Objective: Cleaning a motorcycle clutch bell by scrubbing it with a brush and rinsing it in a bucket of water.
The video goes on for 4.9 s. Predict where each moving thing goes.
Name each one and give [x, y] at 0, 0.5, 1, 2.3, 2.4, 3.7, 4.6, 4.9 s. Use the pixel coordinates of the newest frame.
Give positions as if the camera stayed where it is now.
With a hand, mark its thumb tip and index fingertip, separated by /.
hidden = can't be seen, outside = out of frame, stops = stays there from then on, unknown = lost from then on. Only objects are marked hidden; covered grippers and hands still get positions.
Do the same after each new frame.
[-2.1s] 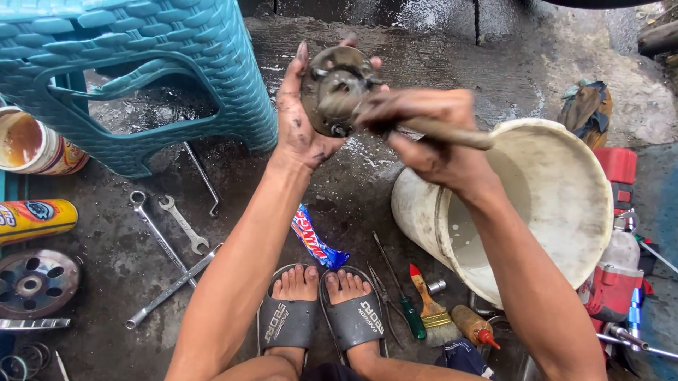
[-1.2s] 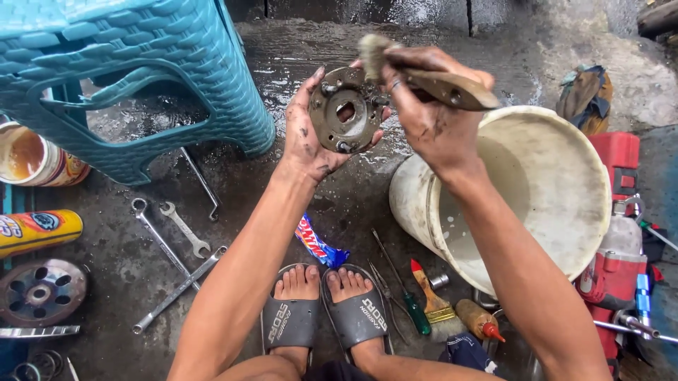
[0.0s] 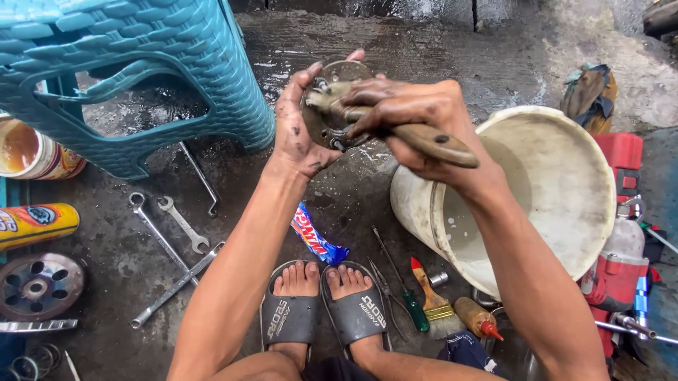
round metal clutch plate with studs: [340, 104] [334, 98] [327, 92] [327, 107] [324, 98] [326, 96] [318, 97] [314, 97]
dirty brown wooden-handled paintbrush: [390, 126] [387, 128] [384, 116] [375, 123] [368, 112] [392, 102] [408, 96] [391, 104]
left hand: [309, 66]/[355, 45] [308, 66]/[345, 43] [299, 58]/[342, 34] [293, 73]/[340, 51] [285, 70]/[334, 50] [290, 65]/[338, 39] [298, 72]/[325, 90] [287, 69]/[317, 59]
right hand: [394, 125]/[364, 120] [373, 147]/[360, 140] [367, 133]/[341, 124] [361, 133]/[339, 111] [369, 126]/[350, 105] [365, 106]/[357, 86] [360, 93]/[357, 66] [345, 108]/[341, 87]

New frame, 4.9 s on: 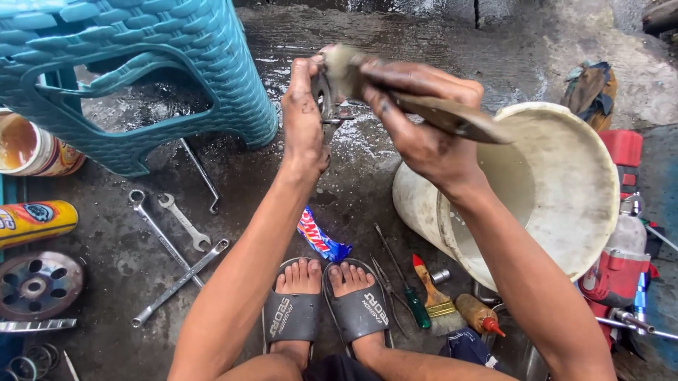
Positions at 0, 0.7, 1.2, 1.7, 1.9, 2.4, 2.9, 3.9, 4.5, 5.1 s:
round metal clutch plate with studs: [328, 93] [318, 98] [329, 96] [333, 94] [351, 108] [344, 106] [308, 85] [323, 86] [341, 105] [341, 114]
dirty brown wooden-handled paintbrush: [411, 103] [404, 113] [400, 119] [401, 113] [402, 116] [397, 112] [376, 150] [416, 152] [397, 136] [409, 130]
left hand: [303, 63]/[333, 54] [286, 56]/[302, 64] [291, 71]/[340, 37] [298, 68]/[345, 38] [319, 69]/[371, 48] [320, 68]/[368, 54] [267, 54]/[308, 30] [271, 73]/[326, 24] [307, 74]/[355, 46] [308, 79]/[346, 54]
right hand: [363, 105]/[361, 83] [379, 121]/[367, 98] [370, 131]/[357, 106] [377, 139]/[364, 117] [365, 133]/[351, 110] [360, 122]/[349, 98] [358, 161]/[332, 162] [390, 155]/[368, 145] [384, 135]/[360, 121] [373, 136]/[360, 110]

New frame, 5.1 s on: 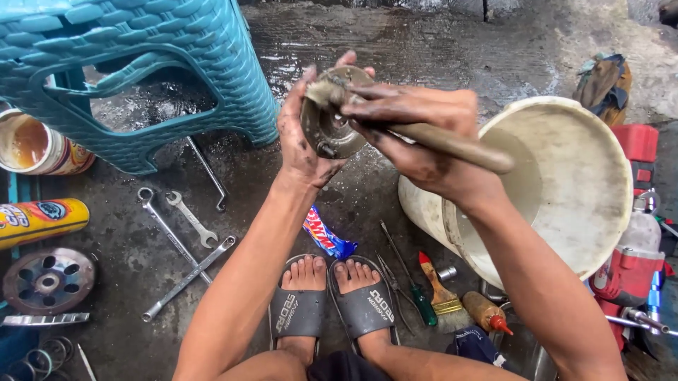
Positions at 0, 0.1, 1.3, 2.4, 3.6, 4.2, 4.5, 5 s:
round metal clutch plate with studs: [338, 112] [333, 109] [330, 109] [327, 103] [355, 109] [344, 104] [368, 103] [362, 90]
dirty brown wooden-handled paintbrush: [405, 127] [402, 122] [409, 114] [436, 88] [542, 145] [541, 143] [540, 103] [386, 148]
left hand: [303, 78]/[341, 51] [303, 77]/[340, 52] [297, 78]/[339, 50] [284, 93]/[325, 50] [316, 79]/[358, 80] [300, 83]/[358, 54] [331, 82]/[372, 70] [317, 74]/[362, 73]
right hand: [368, 133]/[354, 108] [370, 128]/[359, 103] [412, 128]/[381, 111] [397, 109]/[399, 87] [508, 163]/[508, 146] [524, 162]/[529, 144] [458, 107]/[460, 82] [369, 186]/[357, 176]

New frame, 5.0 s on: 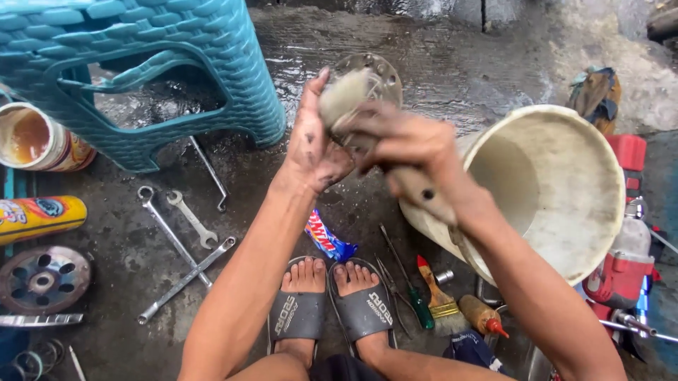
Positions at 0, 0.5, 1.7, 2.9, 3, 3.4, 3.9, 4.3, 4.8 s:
round metal clutch plate with studs: [363, 97] [361, 111] [354, 107] [359, 103] [362, 98] [360, 105] [359, 109] [363, 110] [358, 119]
dirty brown wooden-handled paintbrush: [388, 153] [408, 133] [445, 105] [416, 133] [405, 132] [405, 145] [404, 153] [407, 145] [423, 134]
left hand: [320, 81]/[364, 81] [325, 80]/[370, 87] [328, 85]/[353, 75] [324, 79]/[355, 79] [322, 80]/[360, 90] [317, 75]/[361, 84] [321, 80]/[352, 78] [328, 83]/[356, 78] [328, 90]/[344, 79]
right hand: [371, 190]/[359, 181] [390, 175]/[377, 166] [384, 120]/[391, 99] [369, 137]/[358, 114] [375, 149]/[357, 131] [370, 159]/[354, 137] [371, 167]/[352, 148] [367, 141]/[356, 113] [405, 121]/[391, 112]

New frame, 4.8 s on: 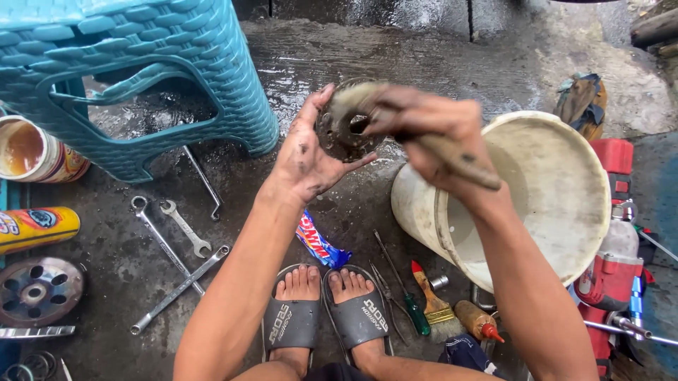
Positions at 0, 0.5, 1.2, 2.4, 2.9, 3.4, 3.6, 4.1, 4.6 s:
round metal clutch plate with studs: [353, 121] [352, 116] [348, 102] [340, 97] [347, 103] [343, 108] [346, 111] [348, 109] [362, 116]
dirty brown wooden-handled paintbrush: [416, 135] [444, 110] [451, 108] [466, 101] [448, 114] [454, 108] [441, 97] [427, 110] [422, 140]
left hand: [322, 91]/[339, 81] [318, 87]/[342, 80] [301, 76]/[351, 71] [295, 72]/[345, 72] [302, 74]/[338, 77] [310, 78]/[351, 89] [310, 78]/[343, 82] [308, 76]/[350, 76] [324, 81]/[346, 75]
right hand: [399, 122]/[384, 113] [413, 121]/[401, 110] [399, 107]/[394, 90] [402, 110]/[407, 96] [399, 114]/[400, 98] [377, 128]/[381, 106] [392, 98]/[397, 76] [368, 114]/[365, 94] [385, 154]/[373, 139]

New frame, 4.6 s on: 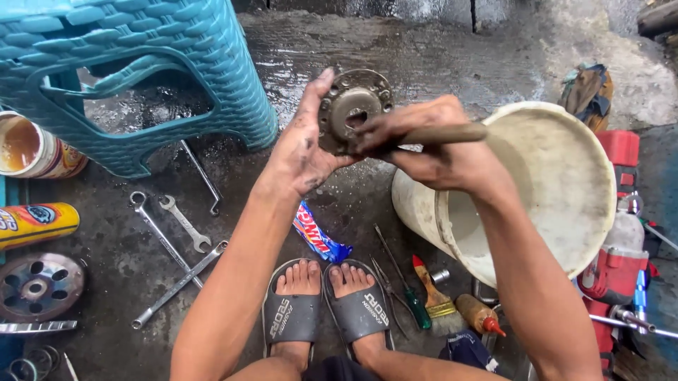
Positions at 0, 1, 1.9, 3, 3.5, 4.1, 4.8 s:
round metal clutch plate with studs: [355, 112] [343, 109] [334, 93] [351, 117] [339, 95] [359, 102] [352, 111]
dirty brown wooden-handled paintbrush: [415, 135] [437, 96] [386, 141] [437, 122] [432, 130] [427, 123] [439, 99]
left hand: [314, 77]/[338, 70] [301, 79]/[331, 81] [284, 79]/[317, 69] [319, 89]/[337, 76] [296, 73]/[327, 70] [313, 78]/[326, 66] [318, 82]/[331, 70]
right hand: [378, 150]/[365, 136] [386, 114]/[383, 100] [376, 158]/[346, 143] [373, 113]/[374, 91] [374, 155]/[363, 138] [378, 125]/[373, 102] [385, 95]/[389, 64]

